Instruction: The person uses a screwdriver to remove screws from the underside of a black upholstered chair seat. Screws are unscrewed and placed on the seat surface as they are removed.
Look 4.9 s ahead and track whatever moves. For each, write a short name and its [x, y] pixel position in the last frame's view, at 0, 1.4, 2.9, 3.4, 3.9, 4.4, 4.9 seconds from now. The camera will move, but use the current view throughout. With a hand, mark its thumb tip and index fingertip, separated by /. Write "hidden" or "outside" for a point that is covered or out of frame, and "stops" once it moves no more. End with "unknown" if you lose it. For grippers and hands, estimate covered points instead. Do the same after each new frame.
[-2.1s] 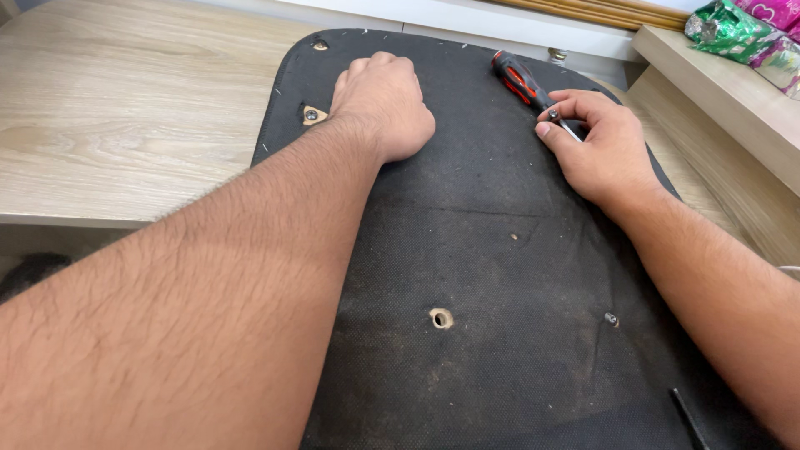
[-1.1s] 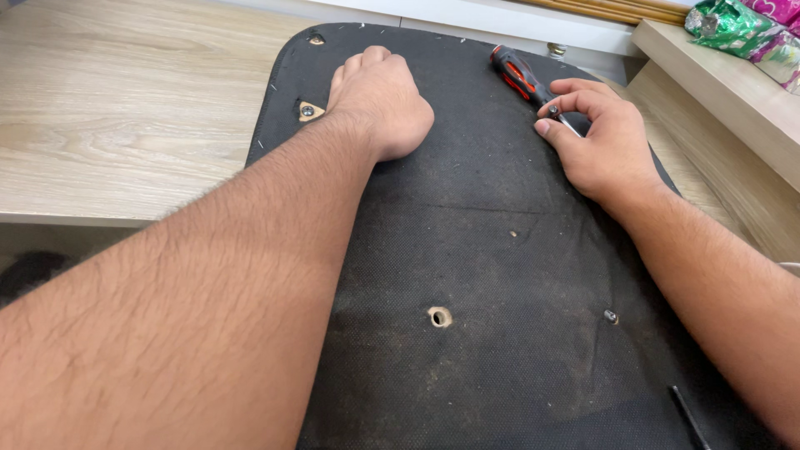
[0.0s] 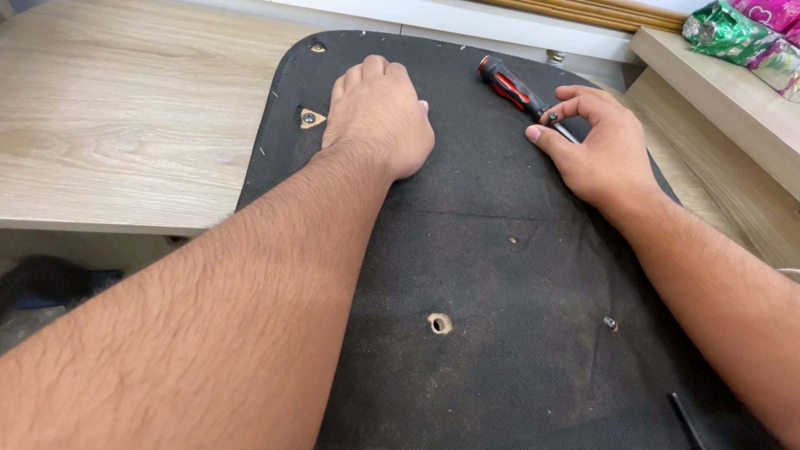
left hand: [418, 105]/[392, 87] [421, 114]/[391, 89] [426, 98]/[416, 83] stops

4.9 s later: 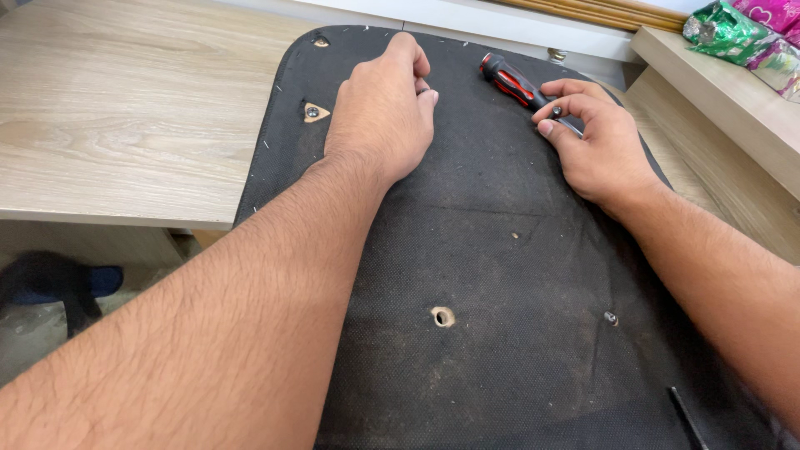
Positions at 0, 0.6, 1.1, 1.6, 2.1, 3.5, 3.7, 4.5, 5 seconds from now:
long black screw: [552, 116] [552, 117] [554, 116] [552, 117] [555, 117] [555, 115] [553, 116] [616, 92] [625, 99]
left hand: [428, 92]/[418, 76] [428, 92]/[418, 75] [428, 93]/[418, 76] [428, 95]/[419, 76] [430, 96]/[419, 78] [431, 97]/[425, 84] [435, 105]/[429, 85] [431, 117]/[431, 94] [434, 103]/[428, 83]
right hand: [542, 127]/[538, 124] [537, 131]/[556, 130] [541, 130]/[542, 127] [541, 132]/[547, 125] [538, 130]/[551, 134] [537, 130]/[552, 127] [541, 135]/[547, 122] [594, 93]/[602, 85] [627, 92]/[638, 82]

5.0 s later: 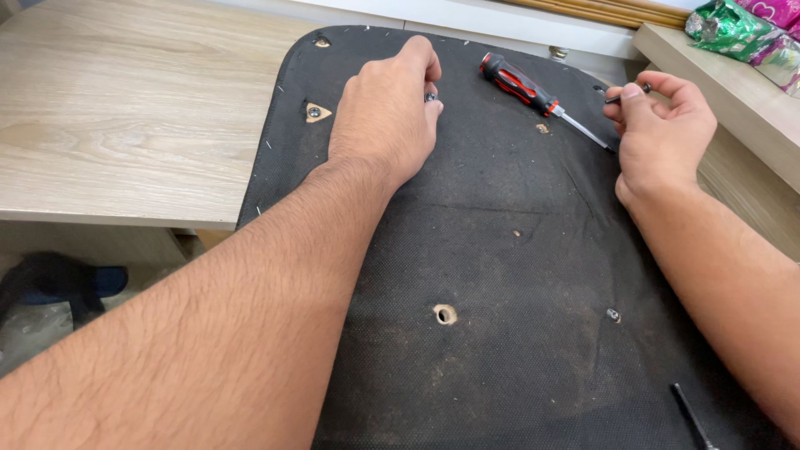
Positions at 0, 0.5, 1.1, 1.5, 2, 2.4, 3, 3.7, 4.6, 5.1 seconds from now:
long black screw: [628, 95] [671, 101] [654, 138] [655, 139] [646, 137] [622, 155] [555, 120] stops
long black screw: [429, 99] [431, 107] [430, 109] [430, 103] [422, 93] [417, 87] [421, 97] [424, 102] [431, 105] [433, 104]
left hand: [436, 101]/[430, 81] [437, 108]/[429, 86] [433, 111]/[430, 83] [435, 106]/[430, 78] [429, 92]/[420, 66] [423, 91]/[416, 60] [418, 104]/[419, 74] [408, 107]/[421, 75] [408, 106]/[421, 38] [415, 106]/[423, 64]
right hand: [630, 88]/[640, 77] [679, 91]/[687, 88] [660, 127]/[664, 123] [663, 131]/[661, 125] [652, 124]/[659, 119] [595, 136]/[599, 123] [560, 114]/[566, 101] [551, 120]/[558, 101] [559, 117]/[568, 103] [560, 116]/[568, 103]

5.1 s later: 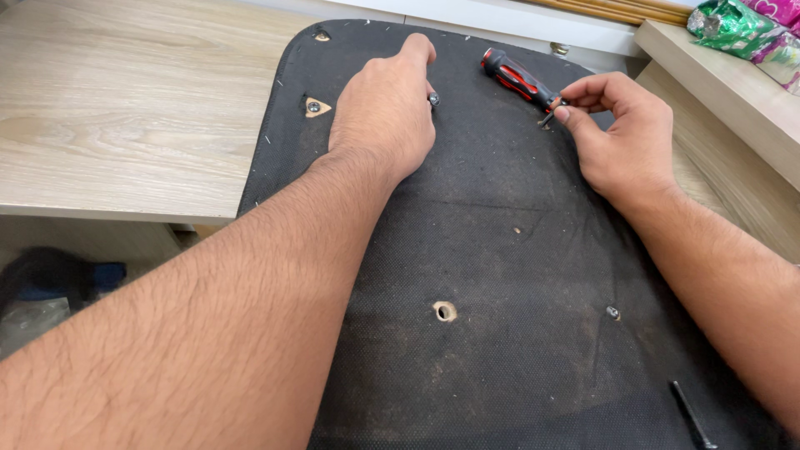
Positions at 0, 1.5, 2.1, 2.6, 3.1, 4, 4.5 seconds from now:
red and black screwdriver: [545, 98] [544, 97] [664, 31] [561, 61] [545, 55] [517, 20] [535, 22]
long black screw: [552, 114] hidden [571, 141] stops
left hand: [414, 101]/[422, 57] [412, 100]/[422, 68] [409, 97]/[422, 71] [412, 105]/[420, 80] [414, 104]/[415, 103] stops
right hand: [562, 111]/[570, 98] [562, 117]/[574, 103] [647, 57]/[638, 54] [506, 66]/[517, 55] [494, 71]/[506, 54] [467, 46]/[476, 52] [521, 31]/outside

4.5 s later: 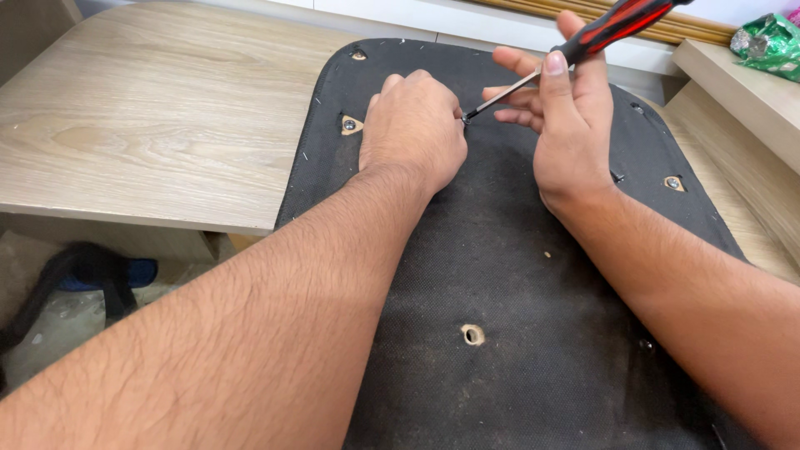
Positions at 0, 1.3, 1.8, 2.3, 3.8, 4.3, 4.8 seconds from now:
red and black screwdriver: [576, 49] [571, 50] [566, 48] [561, 47] [564, 40] [539, 35] [553, 42]
right hand: [562, 57]/[559, 21] [586, 50]/outside outside outside [524, 49]/[541, 27] [494, 60]/[500, 62] [490, 78]/[489, 70]

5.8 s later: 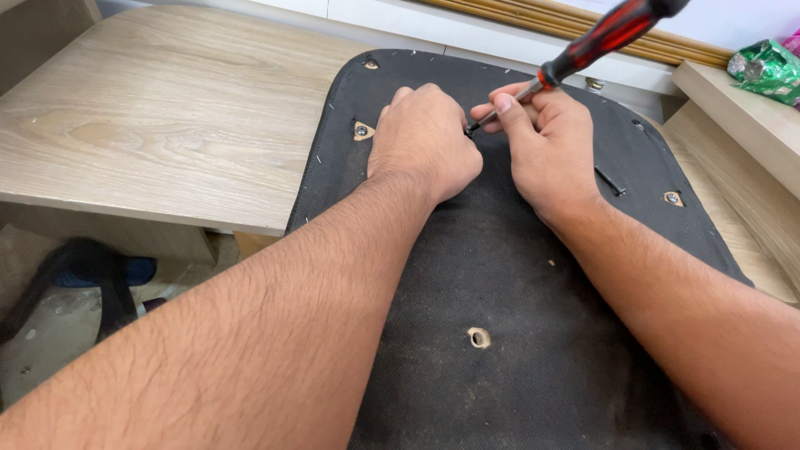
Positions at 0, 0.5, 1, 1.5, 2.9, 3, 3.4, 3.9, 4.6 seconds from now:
red and black screwdriver: [561, 69] [553, 76] [552, 80] [551, 87] [491, 57] [491, 56] [504, 53] [513, 49] [515, 50]
left hand: [455, 143]/[458, 135] [460, 149]/[459, 126] [459, 143]/[455, 124] [475, 142]/[465, 92] [465, 90]/[454, 89] [464, 93]/[455, 91] [456, 118]/[446, 81] [460, 122]/[448, 91] [454, 123]/[445, 90]
right hand: [498, 92]/[490, 91] [503, 93]/[492, 103] [498, 98]/[495, 113] [494, 100]/[495, 119] [467, 92]/[466, 86] [468, 90]/[463, 83] [470, 88]/[484, 104] [475, 82]/[481, 100] [480, 81]/[472, 80]

